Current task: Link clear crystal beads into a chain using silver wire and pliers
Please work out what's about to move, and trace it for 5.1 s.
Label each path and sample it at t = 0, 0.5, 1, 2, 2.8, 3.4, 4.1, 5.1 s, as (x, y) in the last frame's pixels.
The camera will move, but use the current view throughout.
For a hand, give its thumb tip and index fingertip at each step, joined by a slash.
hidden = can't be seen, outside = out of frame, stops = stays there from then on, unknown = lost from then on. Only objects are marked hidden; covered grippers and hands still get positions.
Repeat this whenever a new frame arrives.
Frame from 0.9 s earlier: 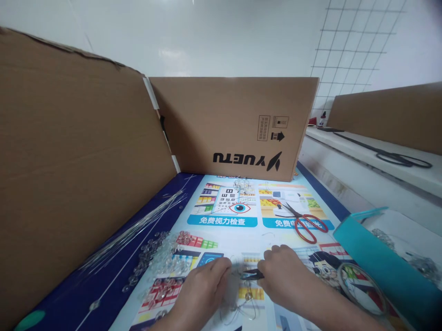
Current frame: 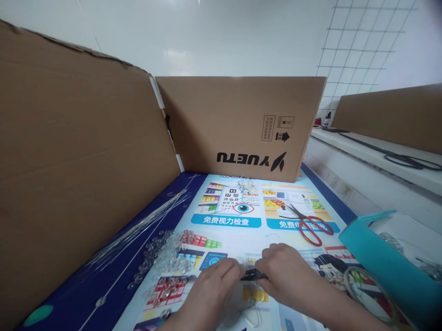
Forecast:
black needle-nose pliers: (254, 275) (256, 271) (251, 269) (246, 271) (248, 270) (251, 274) (258, 280) (252, 277)
crystal bead and wire chain: (244, 303) (243, 300) (239, 300) (236, 298) (237, 298) (235, 301) stops
left hand: (230, 278)/(245, 279) (236, 280)/(240, 273) (230, 278)/(237, 278) (226, 279)/(234, 274) (235, 273)/(241, 267) (238, 264)/(236, 277) stops
right hand: (261, 279)/(266, 278) (263, 276)/(268, 277) (257, 273)/(262, 278) (255, 275)/(256, 279) (257, 278)/(258, 283) (263, 276)/(265, 279) (266, 281)/(271, 283) (258, 281)/(264, 279)

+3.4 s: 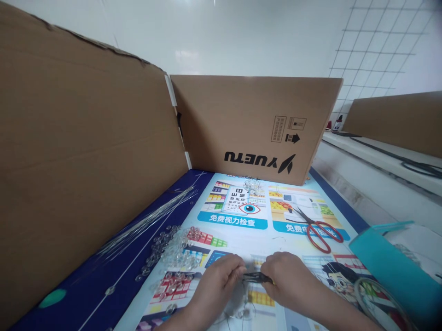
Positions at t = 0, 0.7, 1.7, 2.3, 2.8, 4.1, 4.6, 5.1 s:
black needle-nose pliers: (258, 277) (265, 283) (258, 280) (258, 281) (257, 280) (257, 281) (268, 269) (258, 278)
right hand: (269, 280)/(271, 283) (274, 285)/(279, 288) (265, 285)/(270, 284) (262, 288)/(269, 282) (263, 287)/(270, 282) (263, 287)/(270, 280) (273, 273)/(279, 274) (264, 283)/(270, 279)

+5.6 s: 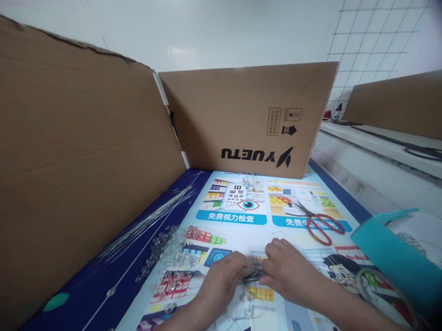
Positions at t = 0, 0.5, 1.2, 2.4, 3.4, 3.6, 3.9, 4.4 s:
left hand: (242, 266)/(248, 274) (242, 267)/(246, 273) (240, 266)/(243, 274) (239, 266)/(242, 274) (219, 297)/(238, 287) stops

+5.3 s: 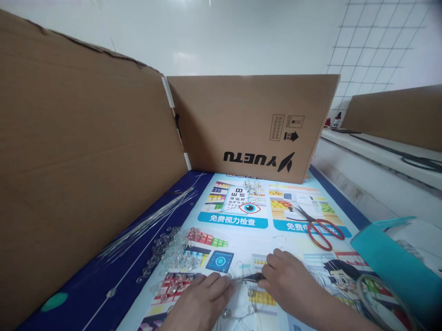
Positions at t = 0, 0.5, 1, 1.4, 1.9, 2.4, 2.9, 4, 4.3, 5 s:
black needle-nose pliers: (257, 277) (257, 277) (257, 279) (257, 279) (266, 307) (265, 302) (265, 299) (263, 290) (262, 290) (265, 292)
crystal bead and wire chain: (241, 303) (241, 303) (241, 304) (240, 304) (238, 307) (239, 309) (238, 312) (232, 313) (233, 313) (244, 310)
left hand: (220, 300)/(238, 288) (220, 299)/(242, 284) (222, 290)/(241, 281) (246, 275)/(252, 280) (243, 275)/(244, 284) (238, 273)/(247, 276) (246, 282)/(247, 292) (244, 283)/(241, 293) (242, 282)/(244, 288) (239, 299)/(248, 299)
right hand: (262, 280)/(269, 283) (261, 281)/(268, 281) (262, 284)/(269, 283) (262, 285)/(269, 282) (274, 314)/(281, 307) (270, 310)/(279, 311) (271, 303)/(278, 306) (270, 295)/(275, 295) (267, 296)/(274, 295) (272, 294)/(280, 296)

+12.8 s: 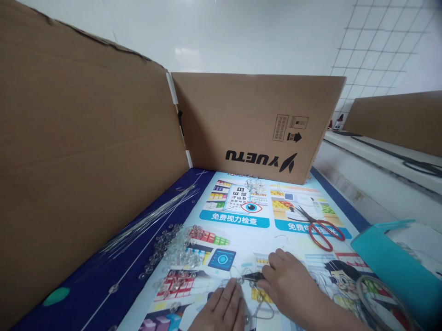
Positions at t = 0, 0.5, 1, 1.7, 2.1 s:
black needle-nose pliers: (256, 277) (255, 277) (275, 269) (259, 268) (264, 268)
right hand: (260, 281)/(266, 281) (262, 280)/(267, 285) (282, 268)/(288, 275) (265, 272)/(264, 269) (268, 273)/(265, 266)

